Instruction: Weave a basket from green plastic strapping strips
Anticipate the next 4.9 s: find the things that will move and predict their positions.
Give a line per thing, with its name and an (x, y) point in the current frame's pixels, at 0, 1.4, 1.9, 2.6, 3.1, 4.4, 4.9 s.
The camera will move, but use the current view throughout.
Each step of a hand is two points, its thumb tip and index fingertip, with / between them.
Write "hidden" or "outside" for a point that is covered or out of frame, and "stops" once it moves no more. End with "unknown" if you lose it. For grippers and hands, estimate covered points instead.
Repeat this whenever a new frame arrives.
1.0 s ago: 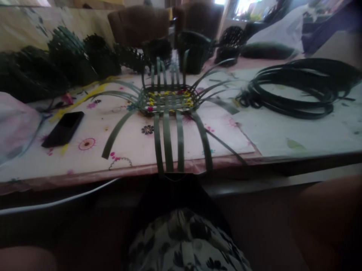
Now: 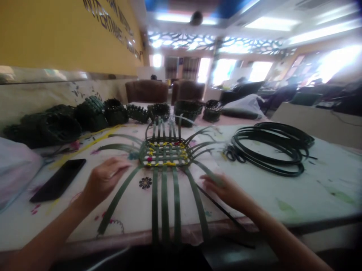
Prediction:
left hand: (127, 168)/(131, 167) (171, 172)/(174, 172) (171, 174)/(174, 169) (169, 173)/(172, 170) (168, 172)/(172, 167) unknown
right hand: (205, 180)/(203, 183) (187, 175)/(184, 171) (192, 162)/(185, 161) (180, 171)/(179, 172) (177, 171)/(180, 171) stops

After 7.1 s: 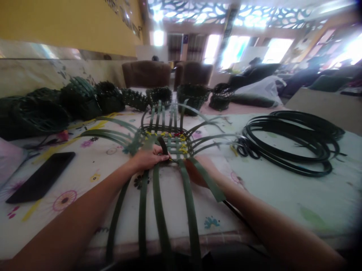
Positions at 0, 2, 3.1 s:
long green strapping strip: (238, 215) (239, 212) (361, 223)
left hand: (169, 158)/(171, 159) (181, 163)/(182, 162) (180, 163)/(182, 161)
right hand: (186, 168)/(185, 172) (190, 165)/(193, 170) (211, 105)/(212, 117)

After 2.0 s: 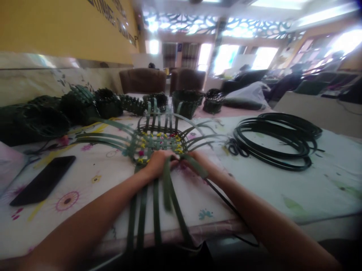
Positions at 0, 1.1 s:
long green strapping strip: (229, 203) (307, 194)
right hand: (185, 164)/(188, 169) (200, 110)/(201, 119)

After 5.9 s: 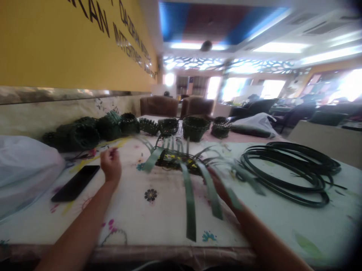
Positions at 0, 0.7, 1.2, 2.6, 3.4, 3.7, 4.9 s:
partly woven green basket: (180, 161) (180, 137) (175, 145) (175, 147) (175, 146) (176, 147) (185, 146)
long green strapping strip: hidden (232, 193) (218, 198) (221, 202) (221, 202) (220, 201) (224, 199)
left hand: (120, 151)/(120, 148) (154, 133)/(146, 125) (155, 140)/(148, 138) (155, 146)/(149, 139) (154, 145)/(146, 139) (154, 145)/(148, 142) (150, 142)/(151, 140)
right hand: (205, 169)/(206, 176) (212, 146)/(212, 149) (205, 155)/(205, 159) (206, 156)/(205, 161) (206, 157)/(207, 161) (207, 156)/(206, 159) (214, 158)/(215, 159)

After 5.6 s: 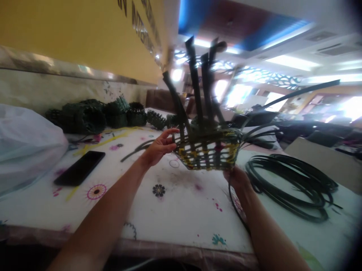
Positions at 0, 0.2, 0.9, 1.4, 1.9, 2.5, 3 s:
partly woven green basket: (207, 149) (207, 148) (206, 148) (207, 147) (203, 144) (201, 144) (200, 143)
left hand: (178, 145)/(178, 132) (180, 144)/(178, 134) (180, 141)/(179, 141) (182, 142)/(179, 136) (179, 142)/(175, 135) (179, 143)/(173, 135) (177, 143)/(171, 137)

